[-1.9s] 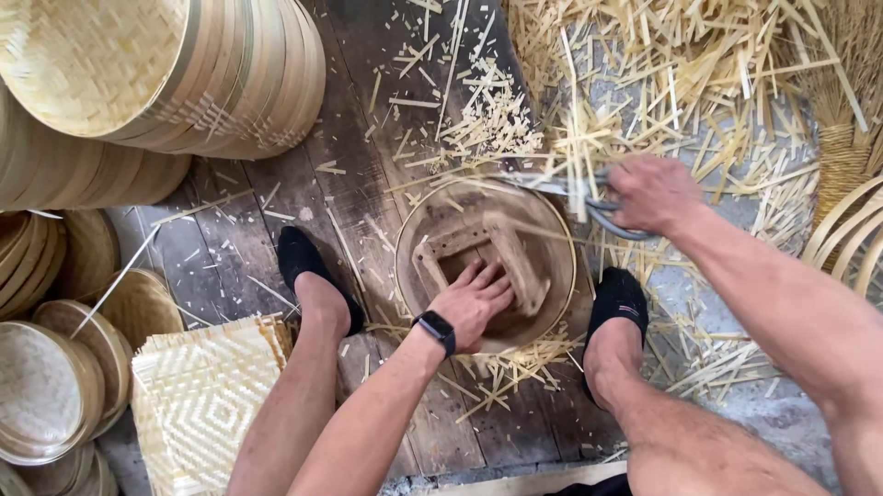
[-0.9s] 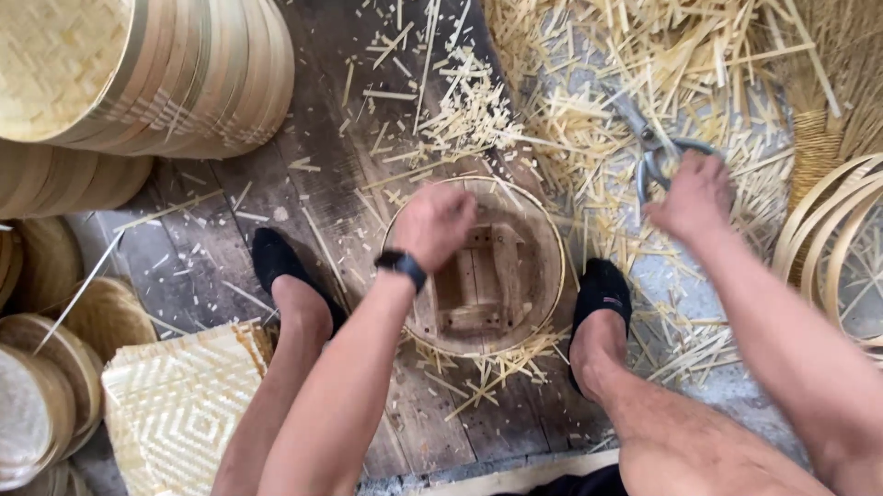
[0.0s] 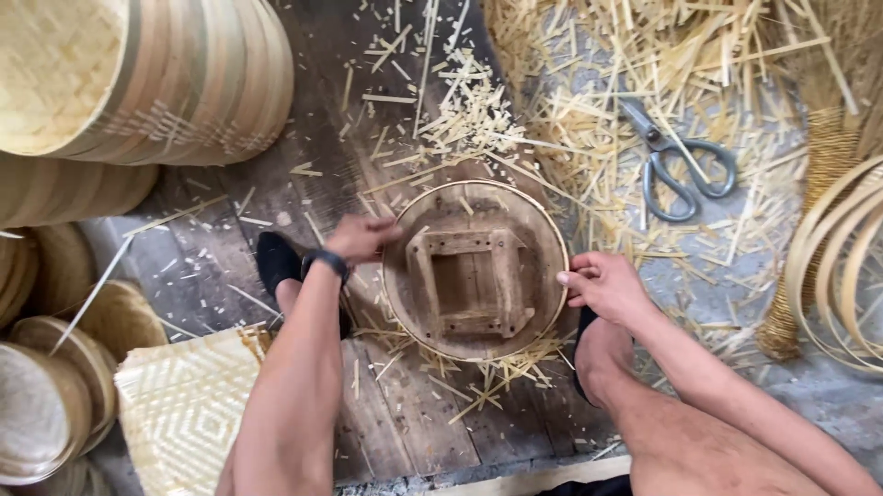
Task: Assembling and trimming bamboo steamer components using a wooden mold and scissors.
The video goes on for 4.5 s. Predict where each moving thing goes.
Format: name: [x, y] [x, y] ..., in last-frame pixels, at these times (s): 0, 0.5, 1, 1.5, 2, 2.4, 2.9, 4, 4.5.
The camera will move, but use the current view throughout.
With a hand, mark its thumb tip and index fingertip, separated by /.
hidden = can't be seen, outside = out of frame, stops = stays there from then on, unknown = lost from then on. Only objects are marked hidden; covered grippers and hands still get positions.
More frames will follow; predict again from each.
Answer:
round wooden mold: [473, 271] [472, 271] [471, 237] [471, 238] [487, 226] [589, 282] [547, 293] [472, 229] [472, 229]
round woven bamboo tray: [473, 271] [473, 270] [470, 238] [470, 240] [449, 215] [395, 196] [445, 227] outside [1, 71]
left hand: [406, 230]/[396, 235] [386, 274]/[379, 275] [421, 305]/[422, 308] [448, 323]/[433, 320] [427, 310]/[388, 285] [310, 269]/[313, 234] [319, 196]/[344, 220] [44, 135]/[76, 106] [89, 141]/[101, 111]
right hand: [560, 275]/[565, 270] [559, 286]/[563, 281] [563, 257]/[566, 247] [559, 262]/[565, 259] [478, 219]/[463, 194] [625, 246]/[567, 227] [590, 265]/[553, 258] [588, 280]/[579, 282] [588, 284]/[582, 284]

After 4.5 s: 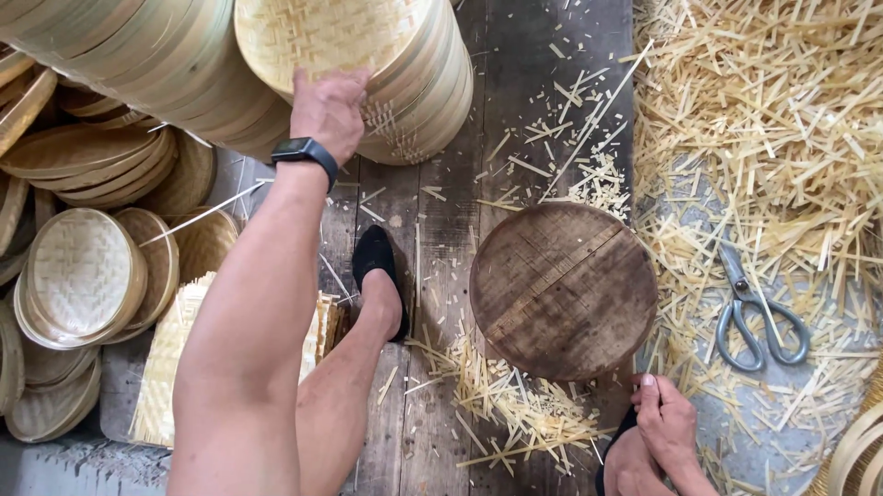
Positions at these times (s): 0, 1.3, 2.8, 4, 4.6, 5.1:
round woven bamboo tray: [334, 25] [334, 80] stops
square woven bamboo mat: [172, 344] [161, 283] [619, 298] hidden hidden hidden
square woven bamboo mat: hidden [248, 375] [555, 260] [531, 268] [567, 286] [567, 286]
thin bamboo hoop: hidden hidden hidden outside [682, 359] [625, 329]
left hand: [351, 91]/[368, 77] [156, 336]/[158, 311] [531, 331]/[522, 341] [466, 282]/[451, 271] [510, 220]/[549, 244] [484, 276]/[495, 301]
right hand: [645, 379]/[635, 379] [648, 377]/[636, 378] [568, 362]/[573, 312] outside outside [816, 351]/[801, 308]

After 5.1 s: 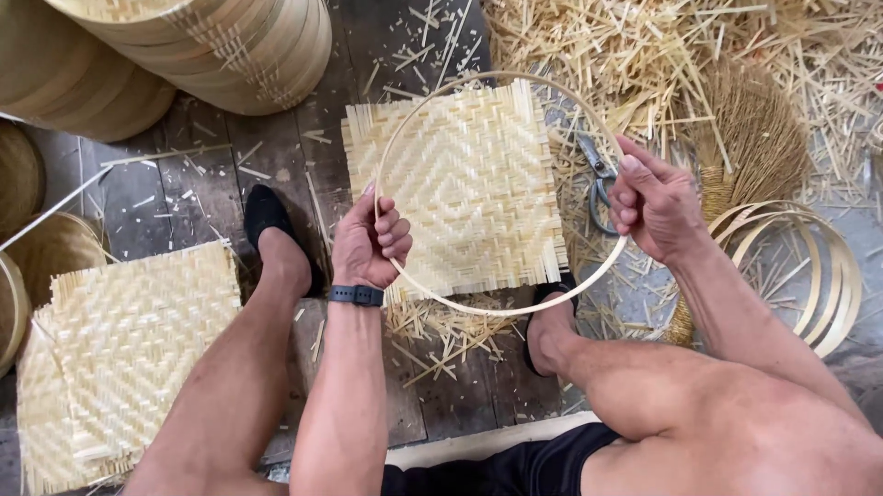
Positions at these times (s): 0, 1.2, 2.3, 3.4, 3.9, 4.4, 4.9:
square woven bamboo mat: [455, 190] [455, 190] [455, 190] [455, 190] [462, 165] [457, 173] [465, 193]
thin bamboo hoop: [501, 193] [450, 198] [456, 191] [457, 197] [464, 175] [458, 177] [465, 195]
left hand: [368, 186]/[385, 205] [368, 218]/[355, 207] [377, 219]/[370, 215] [381, 215]/[365, 205] [447, 95]/[445, 86] [447, 103]/[443, 110] [440, 111]/[438, 124]
right hand: [631, 160]/[616, 135] [530, 176]/[534, 164] [536, 173]/[542, 167] [484, 237]/[501, 247] [440, 272]/[431, 219] [452, 100]/[457, 94] [482, 112]/[472, 110]

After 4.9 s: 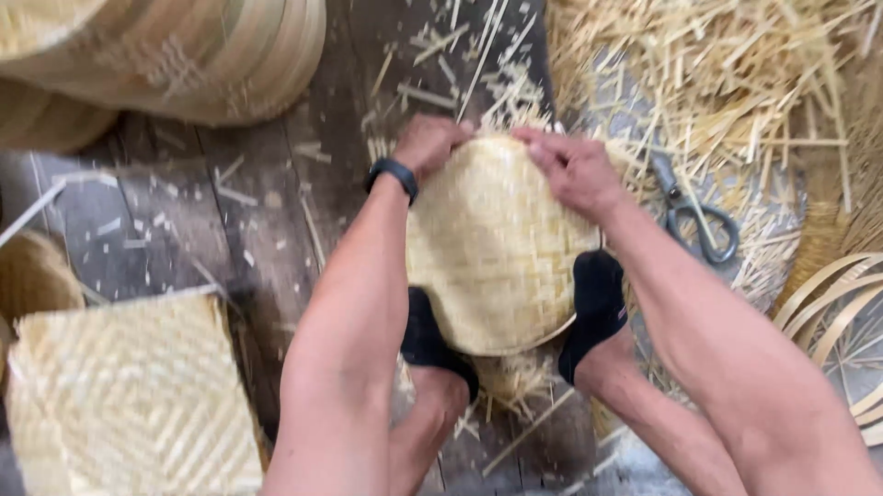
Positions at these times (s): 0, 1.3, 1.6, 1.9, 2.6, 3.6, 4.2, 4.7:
metal scissors: [684, 207] [684, 207] [684, 207] [684, 207] [684, 207] [584, 233] [593, 235] [621, 210]
round wooden mold: hidden hidden hidden hidden [493, 259] [470, 246] [474, 245] [481, 233]
square woven bamboo mat: [497, 242] [472, 269] [472, 246] [483, 250] [499, 263] [475, 251] [479, 250] [486, 241]
thin bamboo hoop: [497, 245] [471, 273] [472, 249] [483, 251] [499, 263] [475, 248] [479, 247] [487, 235]
left hand: [471, 122]/[466, 136] [302, 254]/[319, 266] [352, 226]/[364, 232] [347, 247]/[362, 229] [409, 222]/[354, 206] [519, 283]/[521, 216] [515, 292]/[529, 227] [500, 305]/[543, 253]
right hand: [532, 145]/[518, 137] [627, 304]/[616, 289] [569, 246]/[574, 252] [587, 259]/[585, 262] [656, 235]/[662, 215] [571, 250]/[610, 232] [586, 246]/[614, 250] [623, 232]/[642, 225]

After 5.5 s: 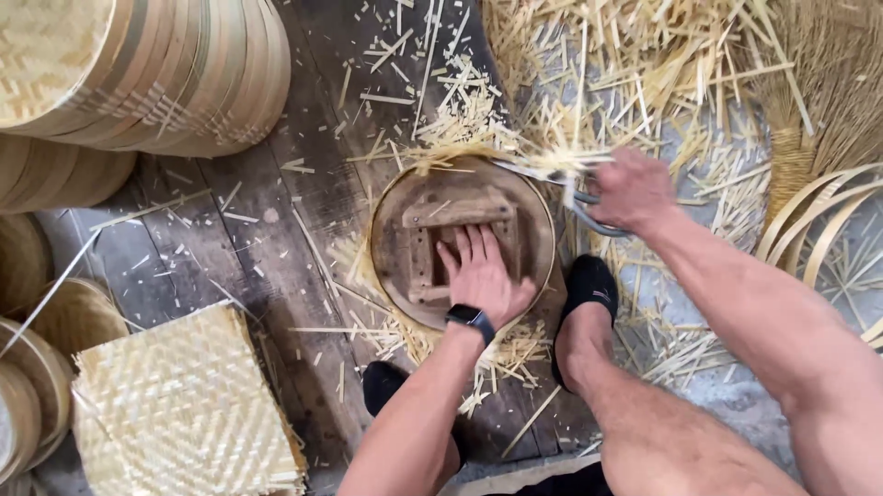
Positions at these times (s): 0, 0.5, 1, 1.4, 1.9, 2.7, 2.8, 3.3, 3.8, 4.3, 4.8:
metal scissors: [574, 185] [568, 177] [579, 179] [549, 169] [584, 170] [549, 180] [555, 182] [567, 189] stops
left hand: [528, 276]/[475, 222] [517, 302]/[489, 232] [490, 327]/[492, 250] [526, 242]/[446, 204] [528, 272]/[474, 205] [516, 293]/[488, 217] [514, 291]/[486, 214] [484, 309]/[498, 233] [526, 264]/[459, 224] [516, 298]/[476, 222] [498, 323]/[483, 241]
right hand: [601, 195]/[610, 176] [597, 187]/[612, 172] [603, 185]/[609, 166] [571, 188]/[587, 159] [592, 199]/[631, 153] [557, 194]/[594, 155] [570, 197]/[592, 166] [582, 192]/[604, 176] [593, 194]/[608, 175] [596, 189]/[611, 178] [602, 185]/[613, 177]

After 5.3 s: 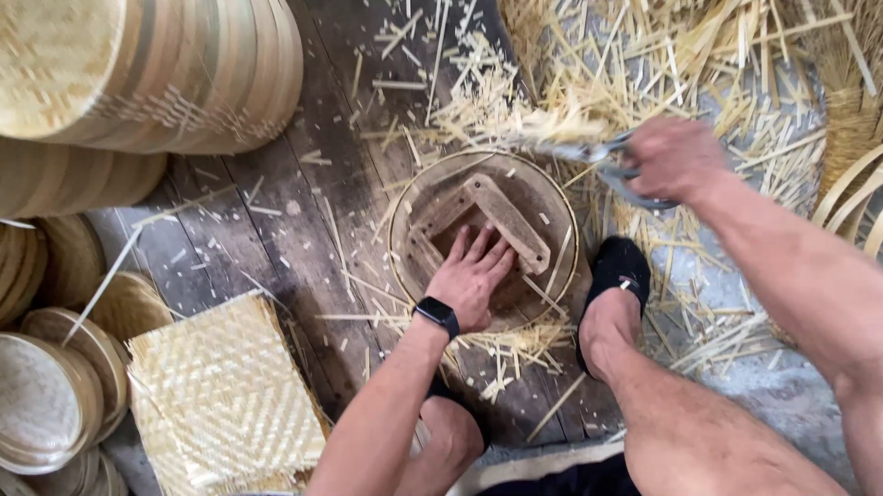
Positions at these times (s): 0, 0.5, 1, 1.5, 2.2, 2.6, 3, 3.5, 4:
metal scissors: [602, 158] [568, 161] [679, 126] stops
round wooden mold: [483, 240] [486, 249] [497, 250] [492, 256] [487, 255] [490, 242] [486, 219] [484, 230] [471, 200]
thin bamboo hoop: [483, 240] [486, 248] [498, 249] [489, 256] [487, 255] [490, 242] [486, 219] [484, 230] [431, 199]
left hand: [491, 316]/[511, 242] [466, 322]/[509, 264] [492, 147]/[487, 136] [523, 161]/[495, 151] [402, 227]/[397, 225] [411, 290]/[417, 298] [456, 305]/[456, 311] [460, 302]/[458, 312] [463, 312]/[412, 270]
right hand: [620, 174]/[652, 165] [595, 176]/[621, 155] [611, 206]/[618, 202] [573, 231]/[578, 232] [571, 255]/[580, 247] [574, 259]/[580, 251] [573, 256]/[577, 250] [567, 235]/[585, 203] [495, 214]/[469, 198]

